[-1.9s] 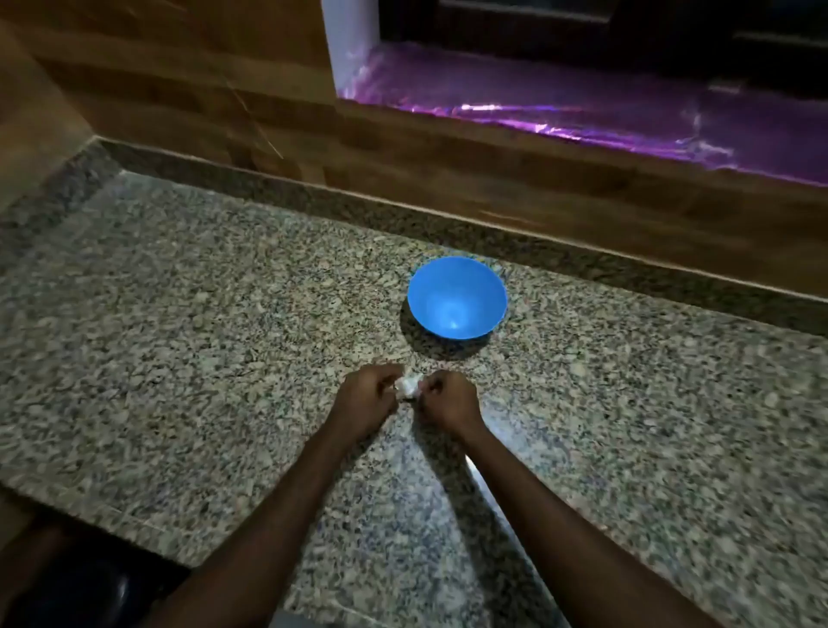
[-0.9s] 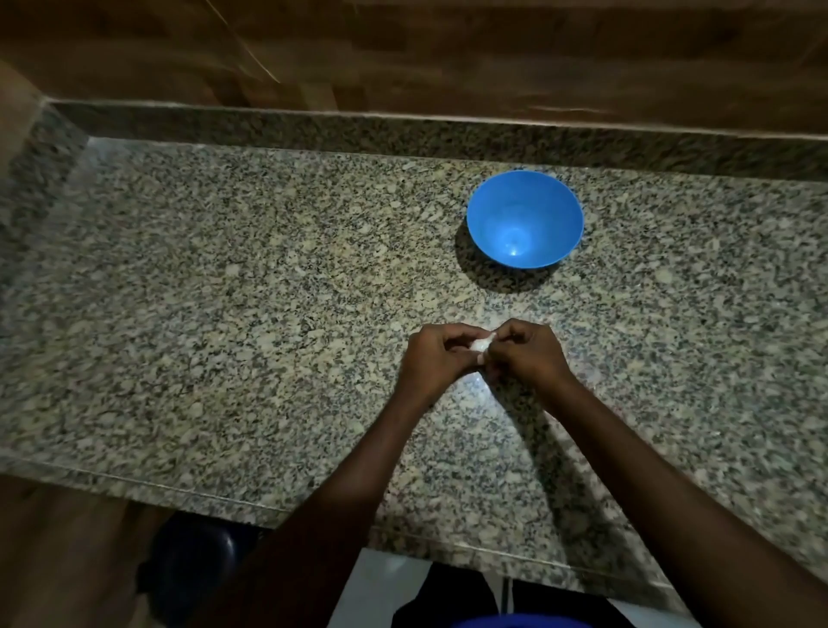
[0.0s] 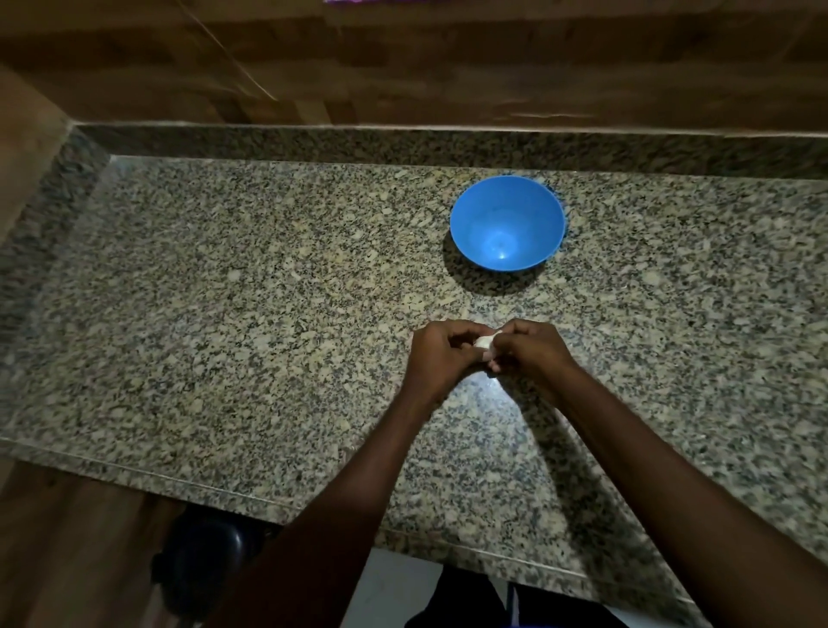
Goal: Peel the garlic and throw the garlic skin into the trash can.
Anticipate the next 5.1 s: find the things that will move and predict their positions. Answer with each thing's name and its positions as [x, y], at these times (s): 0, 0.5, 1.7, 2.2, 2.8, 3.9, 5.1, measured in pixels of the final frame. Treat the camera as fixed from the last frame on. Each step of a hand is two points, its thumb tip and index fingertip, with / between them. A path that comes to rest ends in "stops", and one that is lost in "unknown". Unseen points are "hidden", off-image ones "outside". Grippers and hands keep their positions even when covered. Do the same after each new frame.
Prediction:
white garlic bulb: [486, 342] [479, 339] [474, 348] [457, 334] [460, 323] stops
garlic clove: hidden hidden [488, 349] [498, 343] [539, 356] hidden [550, 381]
left hand: [491, 357]/[487, 334] [480, 348]/[480, 328] [485, 350]/[478, 351] [466, 333]/[466, 332] [501, 391]/[506, 369] [505, 396]/[507, 361] [549, 380]/[548, 380]
right hand: [496, 359]/[498, 353] [490, 356]/[493, 348] [485, 352]/[490, 349] [502, 351]/[506, 348] [535, 368]/[536, 368] [545, 372]/[551, 379] [551, 383]/[554, 386]

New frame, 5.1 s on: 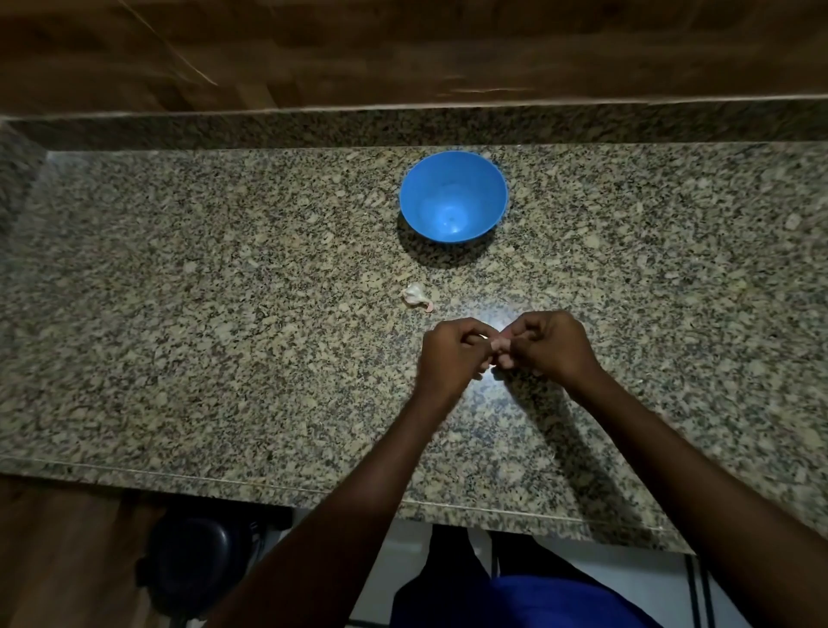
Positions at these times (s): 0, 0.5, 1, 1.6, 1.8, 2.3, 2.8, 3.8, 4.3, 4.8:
garlic clove: [499, 342] [507, 328] [500, 332] [506, 329] [508, 327] [510, 332] [502, 332] [514, 335] [517, 340] [502, 321]
left hand: [498, 340]/[498, 341] [501, 329]/[503, 325] [495, 335]/[497, 330] [501, 328]/[503, 324] [505, 332]/[506, 326] [500, 326]/[503, 321] [493, 325]/[497, 319] [506, 329]/[514, 323] [520, 340]/[518, 336] [504, 315]/[504, 319]
right hand: [500, 343]/[504, 346] [512, 317]/[514, 348] [521, 346]/[518, 349] [520, 326]/[523, 346] [529, 342]/[526, 351] [525, 322]/[515, 344] [514, 352]/[509, 339] [525, 333]/[523, 342] [522, 347]/[525, 347] [525, 349]/[527, 359]

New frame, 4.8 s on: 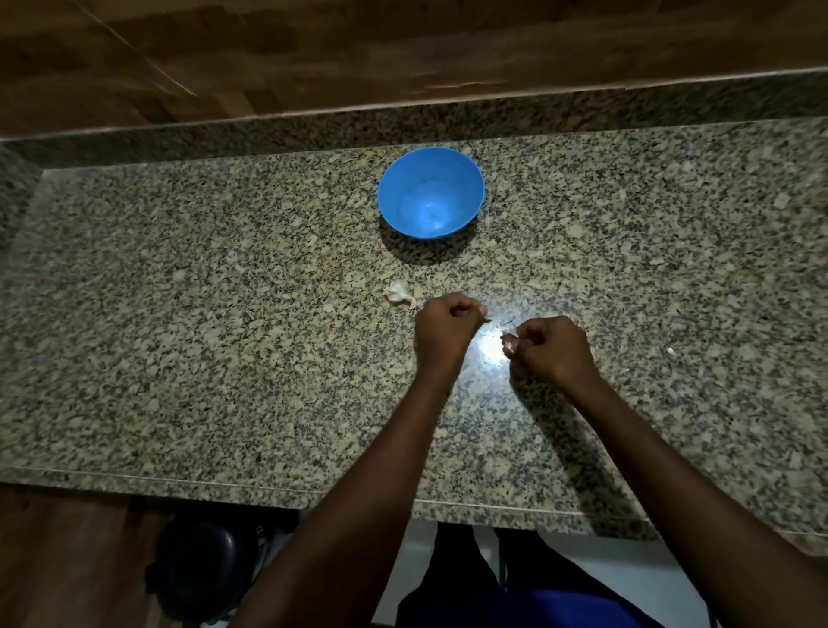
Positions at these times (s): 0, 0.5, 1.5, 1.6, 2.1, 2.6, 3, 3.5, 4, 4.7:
papery garlic skin pieces: [510, 344] [510, 350] [539, 334] [555, 341] [646, 352] [634, 356] [624, 358] [611, 362] hidden hidden
left hand: [484, 309]/[484, 313] [460, 323]/[467, 315] [510, 345]/[513, 352] [521, 348]/[526, 354] [569, 342]/[584, 347] [553, 359]/[556, 347] [581, 355]/[561, 335] [534, 358]/[542, 357] [508, 335]/[520, 335] [489, 359]/[502, 361]
right hand: [508, 342]/[510, 352] [542, 332]/[536, 318] [561, 340]/[543, 331] [569, 342]/[556, 334] [646, 351]/[649, 347] [676, 356]/[666, 356] [640, 364]/[632, 362] [625, 364]/[615, 361] [621, 377]/[609, 376] [556, 376]/[553, 384]

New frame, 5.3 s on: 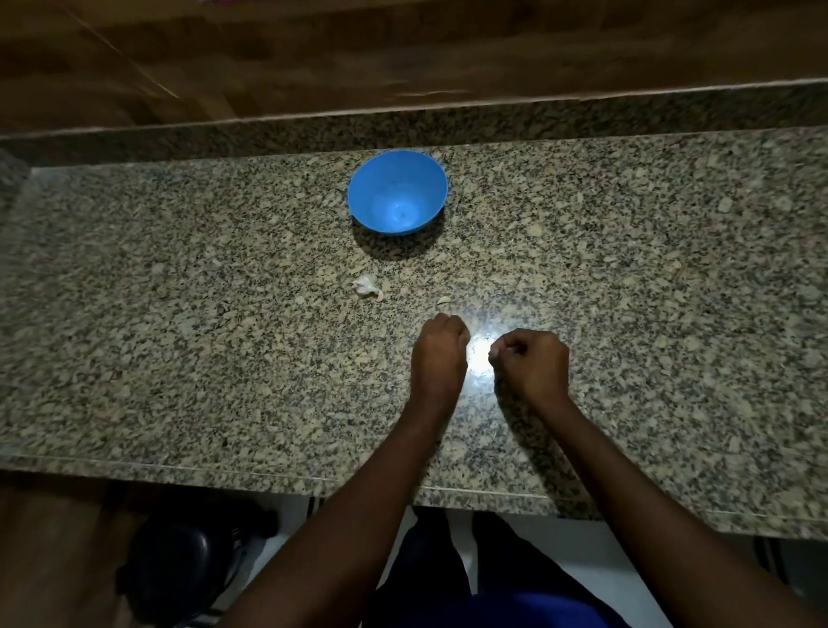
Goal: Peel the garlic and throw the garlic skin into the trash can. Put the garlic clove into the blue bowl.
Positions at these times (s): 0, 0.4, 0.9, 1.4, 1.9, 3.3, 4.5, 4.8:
papery garlic skin pieces: [493, 356] [364, 380] hidden hidden hidden hidden hidden hidden
left hand: [454, 339]/[461, 344] [349, 379]/[357, 383] [0, 617]/outside outside outside [153, 585]/[144, 585] [207, 452]/[217, 451] [369, 377]/[378, 376]
right hand: [503, 353]/[492, 355] [369, 377]/[370, 378] [26, 589]/[27, 588] outside outside [169, 561]/[181, 550] [257, 442]/[251, 453] [420, 370]/[410, 380]

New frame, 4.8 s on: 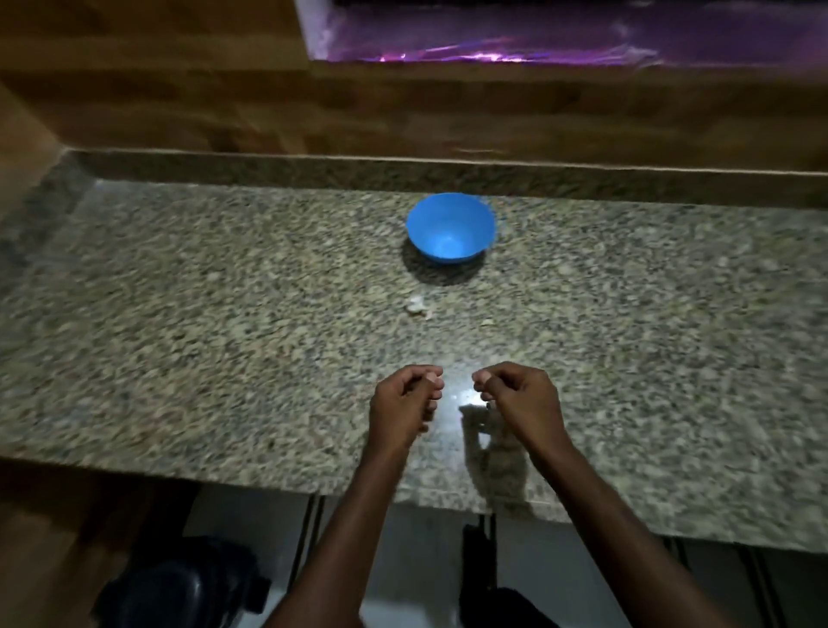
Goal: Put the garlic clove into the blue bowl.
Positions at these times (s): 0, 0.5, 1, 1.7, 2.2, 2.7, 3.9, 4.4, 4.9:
garlic clove: [488, 322] [488, 322] [467, 240] [456, 245] stops
garlic clove: hidden hidden hidden [442, 318] hidden hidden hidden hidden [500, 343]
left hand: [434, 378]/[443, 377] [468, 367]/[461, 338] [456, 347]/[455, 336] [417, 312]/[413, 291] [408, 320]/[400, 304] [427, 344]/[431, 329] [464, 344]/[466, 320] [464, 344]/[465, 321] [496, 342]/[493, 341]
right hand: [483, 373]/[473, 382] [498, 332]/[496, 327] [471, 236]/[473, 238] [449, 314]/[448, 319] [432, 320]/[433, 312] [474, 331]/[471, 337] [495, 339]/[499, 343] [501, 331]/[503, 341] [506, 341]/[505, 346]

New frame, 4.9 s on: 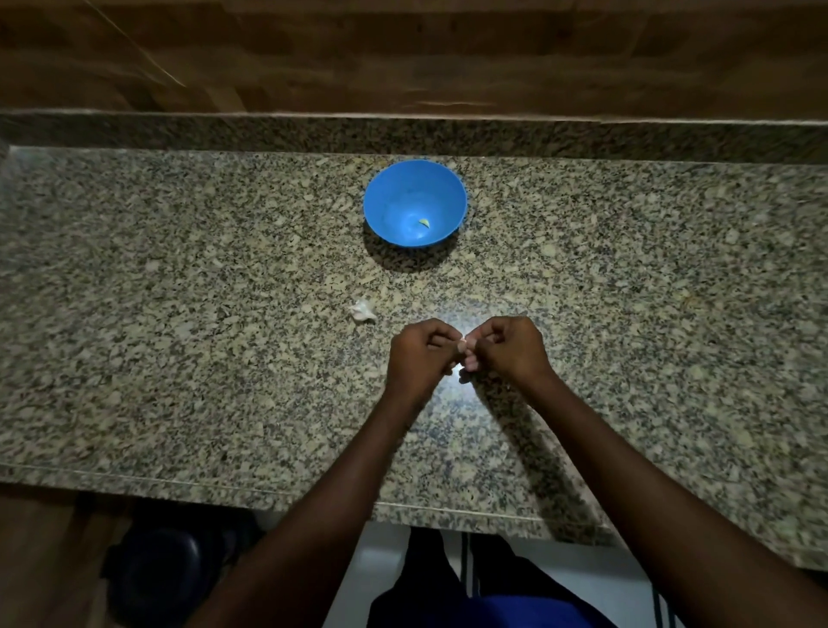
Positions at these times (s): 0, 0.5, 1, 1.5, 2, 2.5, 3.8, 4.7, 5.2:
garlic clove: [466, 346] [479, 351] [482, 346] [479, 341] [484, 345] [479, 348] [491, 347] [502, 350] [501, 353]
left hand: [461, 345]/[458, 344] [473, 350]/[470, 347] [477, 344]/[479, 341] [474, 342]/[477, 338] [481, 344]/[479, 343] [472, 348]/[473, 346] [486, 346]/[483, 344] [497, 350]/[497, 344] [494, 359]/[499, 348]
right hand: [473, 343]/[472, 349] [480, 343]/[483, 367] [490, 338]/[493, 360] [491, 358]/[480, 362] [490, 342]/[491, 353] [492, 342]/[486, 350] [497, 352]/[494, 358] [505, 350]/[502, 360] [504, 355]/[502, 360]

